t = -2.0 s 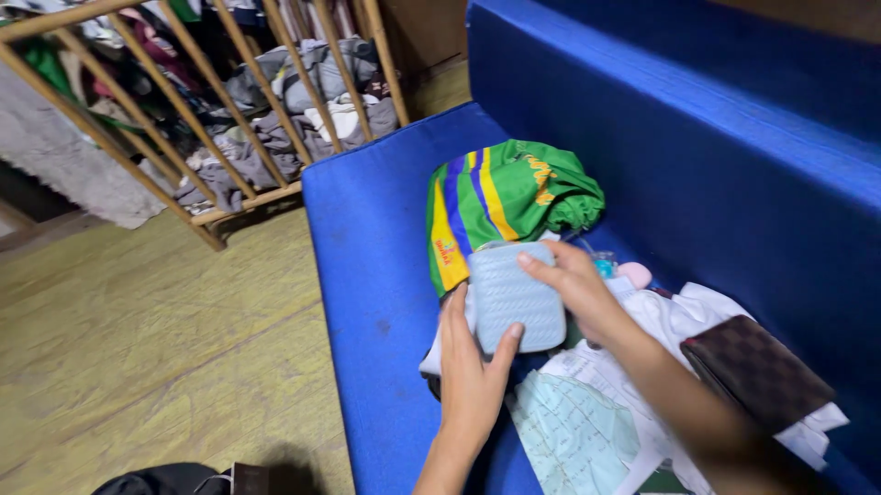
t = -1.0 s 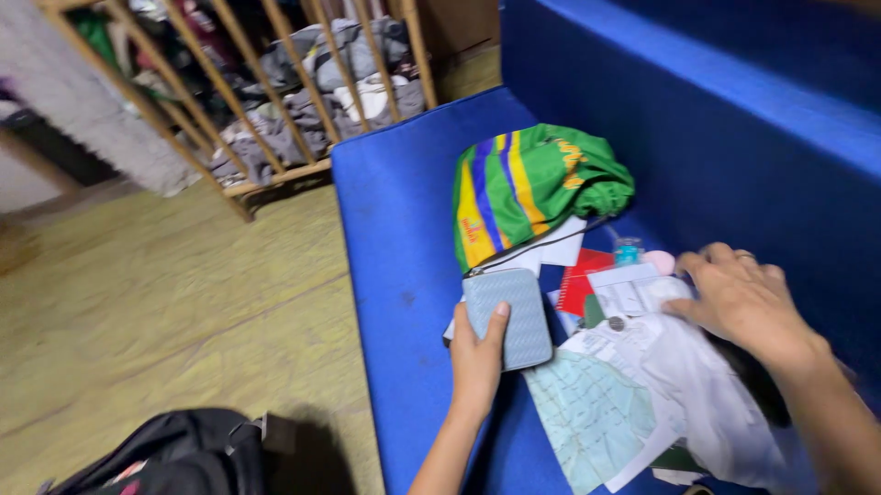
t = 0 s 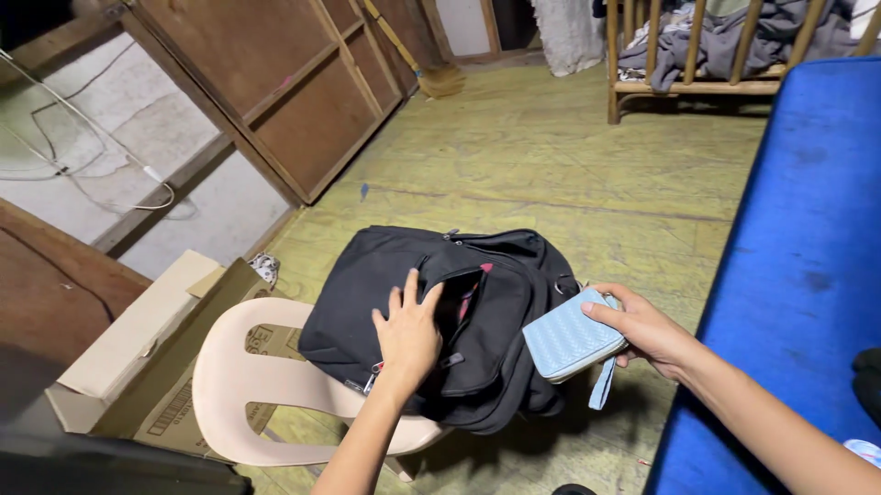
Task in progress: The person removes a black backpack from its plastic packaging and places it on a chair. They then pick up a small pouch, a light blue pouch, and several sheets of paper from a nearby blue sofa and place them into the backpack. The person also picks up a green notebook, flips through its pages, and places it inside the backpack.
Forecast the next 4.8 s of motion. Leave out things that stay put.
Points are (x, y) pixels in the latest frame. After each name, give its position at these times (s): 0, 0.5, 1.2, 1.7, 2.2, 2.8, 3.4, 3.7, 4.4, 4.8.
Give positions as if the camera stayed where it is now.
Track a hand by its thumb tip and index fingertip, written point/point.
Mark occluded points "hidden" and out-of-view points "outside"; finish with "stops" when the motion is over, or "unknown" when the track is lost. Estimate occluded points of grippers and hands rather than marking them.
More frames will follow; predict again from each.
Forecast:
light blue zip pouch: (573, 336) (454, 290) hidden hidden hidden hidden hidden hidden hidden hidden
long white envelope: hidden hidden hidden hidden hidden outside outside outside (637, 327) (551, 336)
black backpack: (438, 327) (426, 311) (423, 313) (434, 316) (427, 304) stops
left hand: (429, 324)/(440, 282) (414, 319)/(431, 275) (420, 332)/(439, 283) (435, 328)/(438, 295) (470, 346)/(460, 307) (671, 353)/(680, 317) (821, 345)/(823, 358) (781, 275)/(796, 274) (494, 296)/(482, 285) (400, 307)/(381, 275)
right hand: (581, 302)/(582, 300) (440, 285)/(441, 278) (411, 330)/(415, 323) (432, 360)/(432, 356) (506, 366)/(479, 359) outside outside outside/(860, 324) (632, 299)/(634, 306) (560, 317)/(565, 325)

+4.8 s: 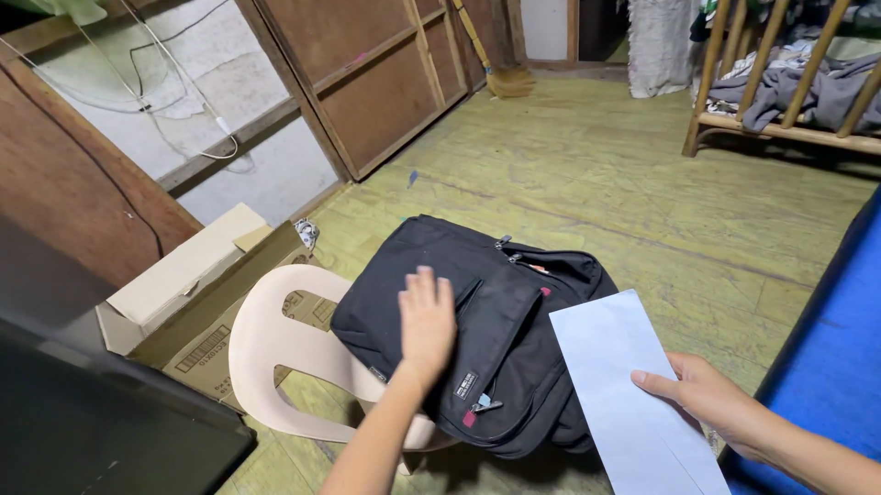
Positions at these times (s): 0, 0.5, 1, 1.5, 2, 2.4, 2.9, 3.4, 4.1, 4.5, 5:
long white envelope: (635, 396) (582, 384) (584, 404) (553, 378) (531, 355) (521, 343) (553, 365) (500, 332) (472, 310) (474, 313) (473, 327)
left hand: (455, 319)/(442, 282) (451, 283)/(431, 269) (445, 275)/(431, 260) (472, 342)/(470, 319) (493, 338)/(494, 338) (466, 338)/(473, 341) (447, 346)/(451, 331) (432, 339)/(444, 308) (435, 348)/(448, 321) (456, 361)/(462, 330) (461, 355)/(458, 314)
right hand: (632, 372)/(632, 380) (582, 362)/(585, 369) (577, 383)/(573, 383) (531, 340)/(525, 343) (539, 350)/(532, 347) (584, 356)/(567, 354) (601, 376)/(596, 372) (521, 334)/(517, 327) (462, 311)/(453, 304) (468, 309)/(464, 309) (502, 334)/(471, 307)

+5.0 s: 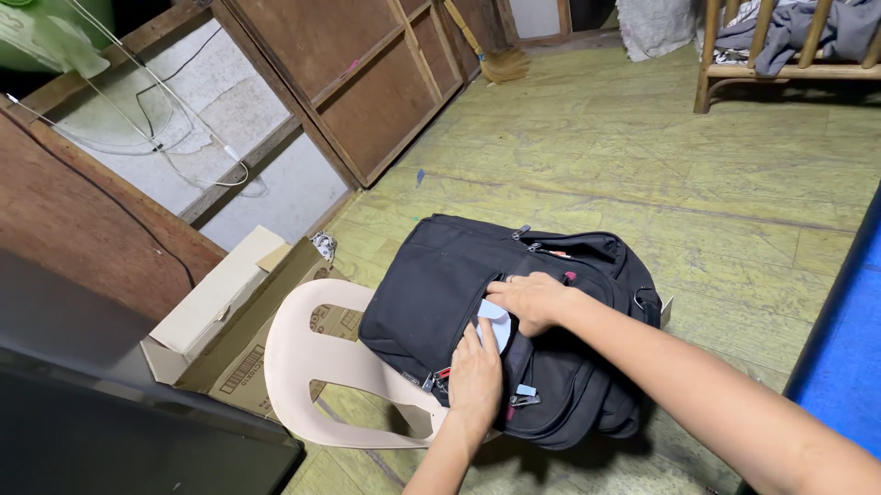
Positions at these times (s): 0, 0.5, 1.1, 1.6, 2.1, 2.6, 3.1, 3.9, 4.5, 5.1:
long white envelope: (494, 323) (490, 313) (563, 297) (676, 304) (671, 319) (675, 338) (659, 357) (691, 306) (687, 345) (690, 347)
left hand: (487, 354)/(478, 312) (487, 345)/(478, 309) (570, 350)/(567, 310) (515, 337)/(513, 300) (486, 299)/(482, 293) (516, 314)/(521, 302) (531, 336)/(536, 322) (545, 338)/(548, 327) (547, 351)/(547, 330) (405, 226)/(414, 203)
right hand: (526, 327)/(490, 303) (515, 316)/(501, 312) (623, 280)/(602, 265) (737, 285)/(724, 285) (728, 309)/(711, 302) (730, 319)/(709, 315) (705, 330)/(692, 327) (759, 299)/(744, 294) (742, 313)/(725, 309) (742, 314)/(722, 312)

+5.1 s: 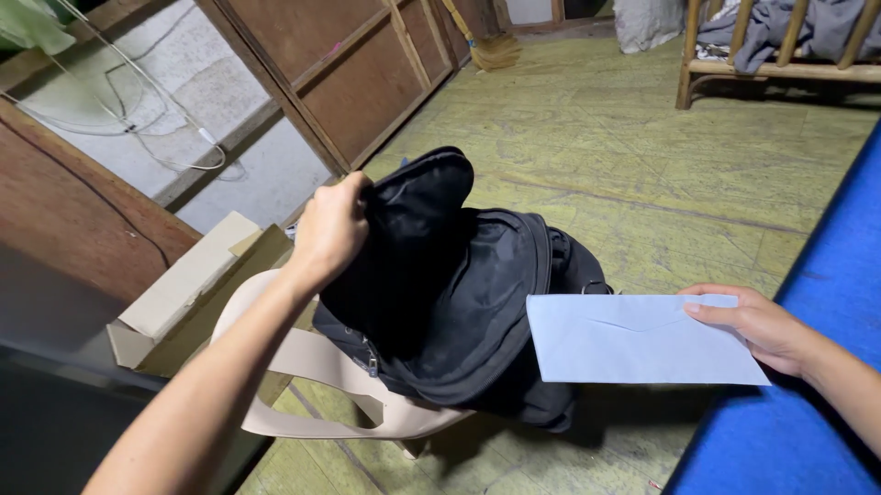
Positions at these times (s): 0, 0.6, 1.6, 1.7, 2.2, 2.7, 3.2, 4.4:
long white envelope: (641, 338) (619, 262) (576, 359) (570, 360) (525, 347) (472, 322) (468, 319) (491, 314)
black backpack: (454, 302) (456, 302) (446, 321) (448, 324) (452, 302) (473, 320) stops
left hand: (359, 215)/(370, 192) (354, 199)/(362, 166) (483, 350)/(487, 324) (481, 348)/(486, 323) (428, 304)/(432, 288) (426, 305)/(432, 297) (440, 307)/(443, 301) (442, 266)/(441, 258)
right hand: (689, 307)/(673, 305) (667, 234)/(647, 217) (607, 341)/(604, 352) (599, 348)/(588, 351) (554, 344)/(529, 338) (490, 308)/(483, 295) (465, 339)/(474, 310) (532, 273)/(511, 277)

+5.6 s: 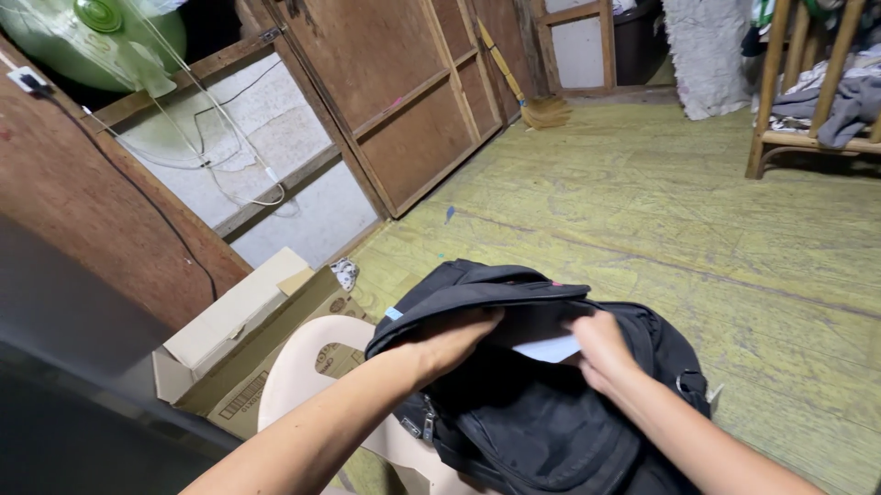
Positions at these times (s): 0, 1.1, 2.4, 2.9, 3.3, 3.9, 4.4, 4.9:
long white envelope: (541, 337) (567, 370) hidden hidden hidden hidden hidden hidden
black backpack: (537, 385) (530, 361) (516, 374) (681, 358) stops
left hand: (499, 314)/(499, 299) (519, 321)/(527, 310) (550, 442)/(560, 429) (576, 439)/(571, 409) outside outside outside outside
right hand: (561, 320)/(553, 311) (451, 340)/(452, 328) (524, 417)/(523, 393) outside/(666, 449) outside outside outside unknown

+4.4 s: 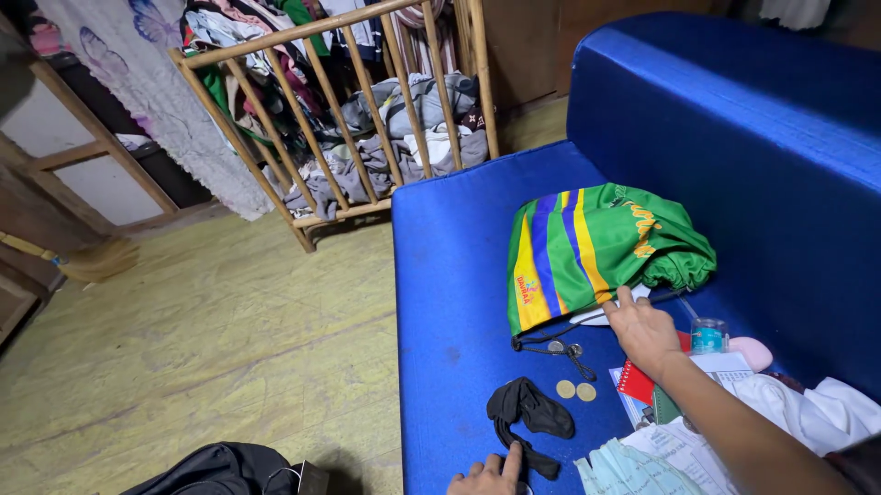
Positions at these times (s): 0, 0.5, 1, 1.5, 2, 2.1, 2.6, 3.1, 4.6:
folded white paper: (600, 312) (571, 282) (403, 398) (375, 436) (373, 456) (373, 459) outside outside outside
black backpack: (220, 473) (220, 473) (220, 473) (220, 473) (220, 473) (220, 473) (220, 473) outside outside
left hand: (509, 481)/(512, 443) outside/(493, 448) (359, 406)/(393, 381) (345, 468)/(314, 422) (285, 493)/(330, 440) outside/(312, 440) outside outside outside
right hand: (626, 323)/(615, 305) (601, 278)/(601, 266) (486, 440)/(454, 437) (398, 426)/(382, 436) (395, 436)/(385, 447) (389, 439)/(378, 440) outside outside outside

